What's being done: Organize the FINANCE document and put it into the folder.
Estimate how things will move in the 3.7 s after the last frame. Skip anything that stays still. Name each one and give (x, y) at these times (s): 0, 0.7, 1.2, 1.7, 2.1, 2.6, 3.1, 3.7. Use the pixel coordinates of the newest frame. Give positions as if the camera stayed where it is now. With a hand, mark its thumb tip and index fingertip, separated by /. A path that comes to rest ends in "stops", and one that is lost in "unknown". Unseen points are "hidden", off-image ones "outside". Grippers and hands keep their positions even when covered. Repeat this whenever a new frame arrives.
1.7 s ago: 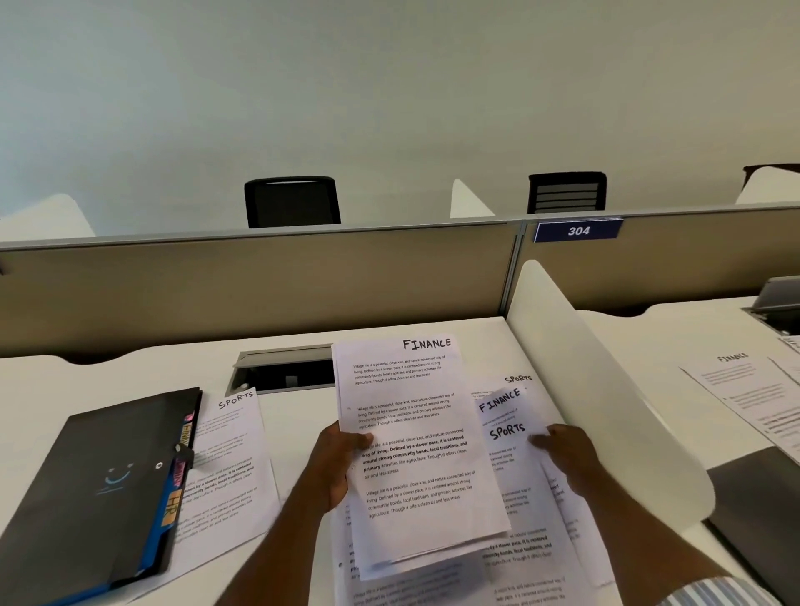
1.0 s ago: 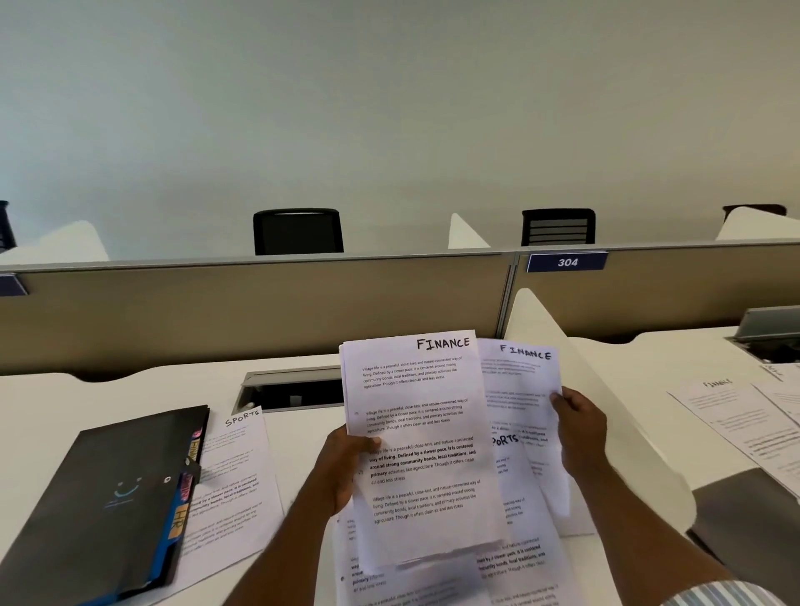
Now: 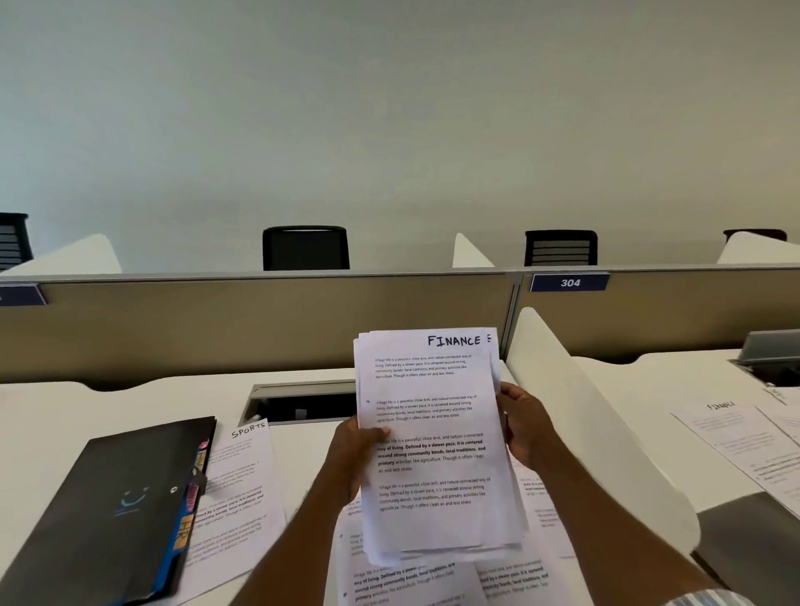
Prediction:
black folder with blue smiley: (118, 512) (118, 512) (118, 512) (118, 512) (118, 512) (105, 521) (102, 525) (95, 521)
stack of FINANCE papers: (436, 444) (394, 456) (394, 449) (344, 451) (287, 467) (257, 472) stops
left hand: (393, 441)/(392, 422) (358, 471)/(360, 454) (356, 470)/(359, 464) (301, 465)/(304, 453) (233, 475)/(242, 479) (183, 512)/(148, 506) (163, 517)/(155, 516) (142, 511)/(142, 524)
right hand: (488, 394)/(478, 392) (423, 452)/(418, 434) (432, 470)/(427, 461) (382, 466)/(376, 451) (335, 484)/(328, 472) (291, 496)/(289, 485) (276, 490)/(285, 477) (287, 493)/(285, 478)

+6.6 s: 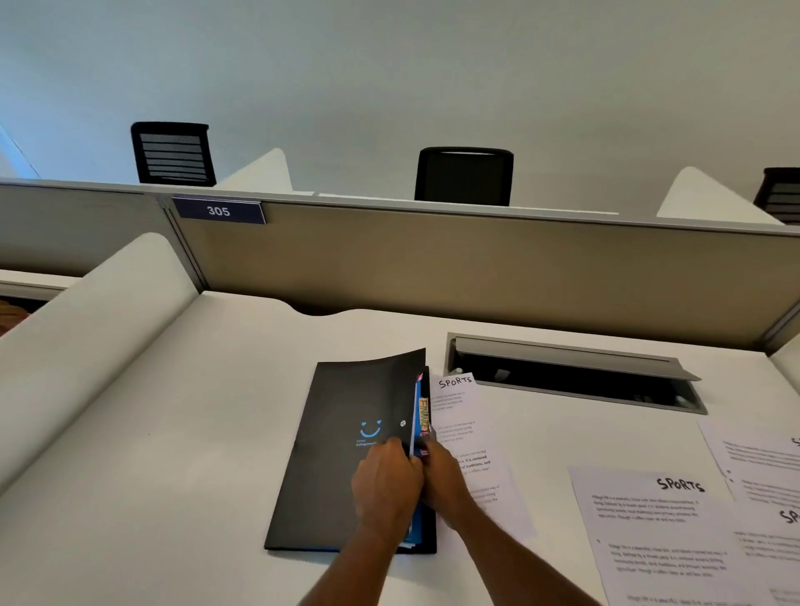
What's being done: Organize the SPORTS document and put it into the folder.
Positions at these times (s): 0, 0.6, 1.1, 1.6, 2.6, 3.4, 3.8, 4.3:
SPORTS sheet: (472, 450) (466, 459) (470, 455) (514, 429) (626, 486) (677, 532) (739, 540) (742, 546)
SPORTS sheet: (656, 547) (656, 547) (656, 547) (656, 547) (656, 547) outside outside hidden
left hand: (414, 445)/(408, 455) (446, 480)/(445, 487) (470, 489)/(457, 473) (481, 470)/(466, 465) (558, 480)/(555, 461) (603, 526)/(603, 506) (651, 521)/(637, 503) (664, 549)/(649, 515)
right hand: (416, 445)/(415, 443) (476, 471)/(508, 465) (497, 474)/(492, 475) (583, 475)/(575, 476) (724, 559)/(767, 556) (734, 582)/(731, 568) outside/(766, 517) (785, 519)/(757, 500)

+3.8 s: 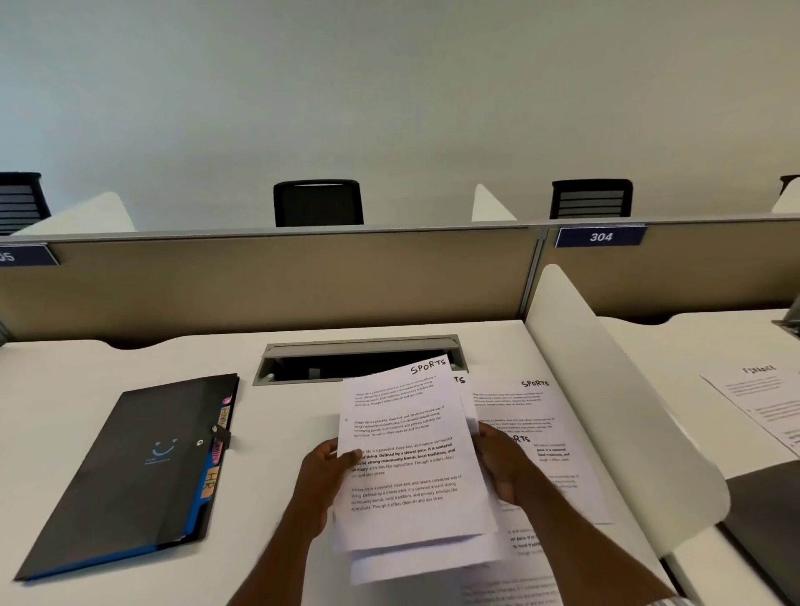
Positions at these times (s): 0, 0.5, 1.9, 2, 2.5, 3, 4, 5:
SPORTS sheet: (410, 452) (415, 456) (441, 457) (445, 452) (459, 452) (447, 433) (460, 439) (464, 437)
SPORTS sheet: (515, 537) (515, 537) (518, 496) (522, 488) hidden hidden hidden hidden
left hand: (361, 456)/(358, 446) (370, 475)/(370, 454) (394, 460)/(395, 442) (398, 455)/(400, 436) (415, 451)/(416, 434) (410, 433)/(407, 420) (426, 441)/(430, 420) (421, 431)/(423, 411)
right hand: (462, 423)/(445, 433) (452, 431)/(445, 423) (493, 452)/(488, 435) (490, 437)/(487, 419) (493, 401)/(481, 402) (492, 416)/(486, 400) (550, 466)/(571, 462) (522, 408)/(493, 424)

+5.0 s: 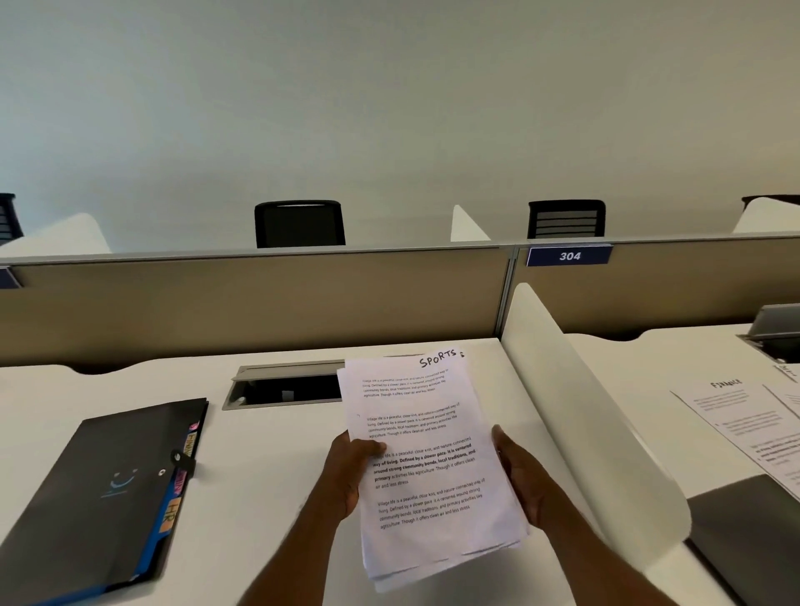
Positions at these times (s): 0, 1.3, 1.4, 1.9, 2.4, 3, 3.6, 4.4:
black folder with blue smiley: (105, 495) (105, 495) (105, 495) (105, 495) (123, 500) (163, 502) (153, 498) (144, 496)
SPORTS sheet: (430, 460) (371, 443) (356, 447) (280, 447) (272, 450) (287, 449) (284, 441) (225, 467)
left hand: (386, 455)/(390, 434) (328, 458)/(325, 444) (310, 465)/(306, 448) (179, 491)/(167, 476) (187, 539)/(169, 501) (221, 533)/(192, 506) (172, 488)/(176, 494) (169, 474)/(170, 489)
right hand: (490, 429)/(462, 445) (413, 465)/(405, 450) (397, 474)/(394, 460) (318, 488)/(316, 471) (296, 493)/(306, 473) (318, 485)/(322, 470) (315, 475)/(316, 458) (251, 490)/(243, 479)

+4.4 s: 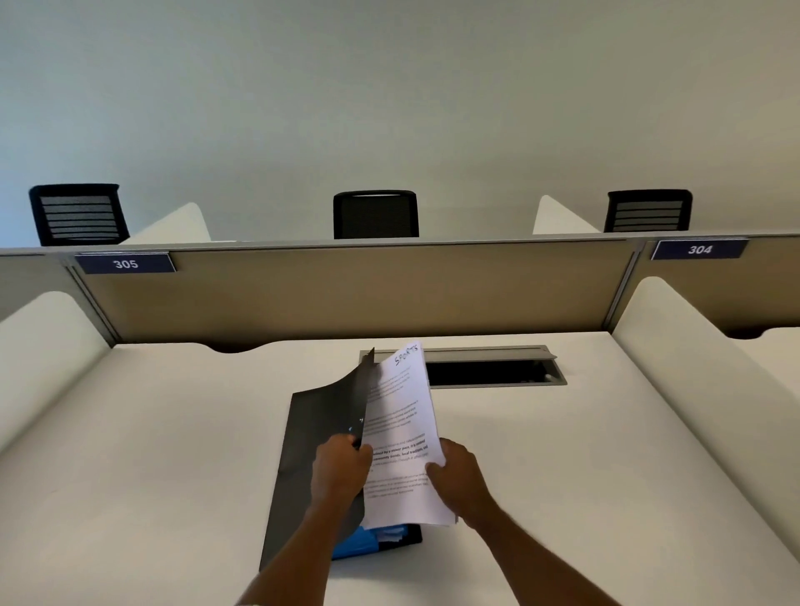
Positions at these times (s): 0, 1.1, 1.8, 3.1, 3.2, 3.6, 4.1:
black folder with blue smiley: (330, 465) (366, 471) (372, 475) (370, 473) (370, 474) (372, 473) (425, 470)
left hand: (362, 447)/(365, 460) (414, 455)/(405, 470) (398, 477)/(377, 450) (395, 480)/(376, 446) (393, 479)/(376, 448) (373, 466)/(324, 454) (392, 462)/(367, 447)
right hand: (434, 466)/(421, 455) (422, 460)/(427, 458) (417, 456)/(417, 440) (413, 469)/(418, 453) (413, 466)/(416, 453) (426, 449)/(431, 458) (480, 442)/(482, 447)

